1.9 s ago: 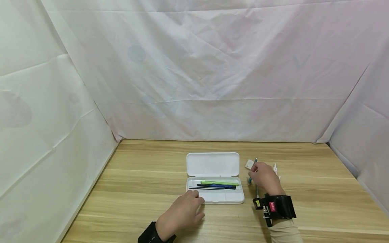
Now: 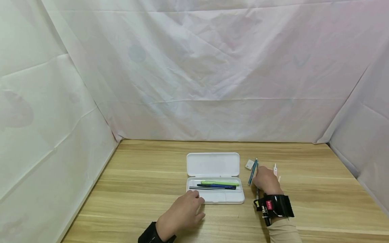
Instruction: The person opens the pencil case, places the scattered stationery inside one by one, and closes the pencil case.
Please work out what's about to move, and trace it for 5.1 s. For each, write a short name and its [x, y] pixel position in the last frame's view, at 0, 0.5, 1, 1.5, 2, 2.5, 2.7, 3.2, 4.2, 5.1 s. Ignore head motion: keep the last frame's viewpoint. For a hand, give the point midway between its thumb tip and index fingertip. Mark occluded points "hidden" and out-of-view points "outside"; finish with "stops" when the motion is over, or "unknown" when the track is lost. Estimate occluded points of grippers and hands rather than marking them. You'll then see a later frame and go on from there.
green striped pencil: [257, 180] [257, 180] [257, 180] [257, 180] [257, 180] [257, 174] [257, 170] [256, 167] [254, 162] [251, 155]
right hand: [258, 183] [257, 181] [257, 181] [255, 181] [254, 182] [255, 172] [256, 168] [255, 166] [253, 161] [250, 158]

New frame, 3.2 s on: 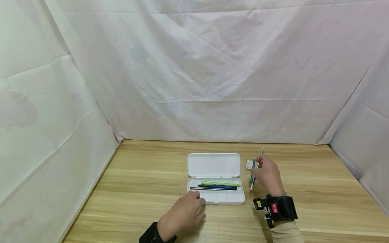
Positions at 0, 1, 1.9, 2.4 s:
green striped pencil: [257, 168] [255, 163] [252, 155] [252, 154]
right hand: [255, 167] [254, 162] [251, 159] [252, 157]

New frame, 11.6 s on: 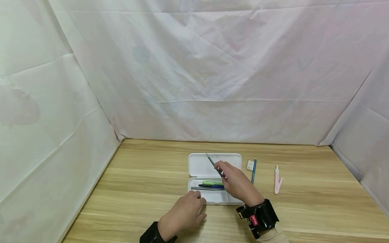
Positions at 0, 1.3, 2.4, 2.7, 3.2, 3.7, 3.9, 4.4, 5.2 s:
green striped pencil: [218, 169] [217, 173] [215, 177] [215, 178] [214, 180] [214, 183] [213, 183] [213, 183] hidden
right hand: [219, 174] [217, 176] [216, 180] [216, 181] [215, 183] stops

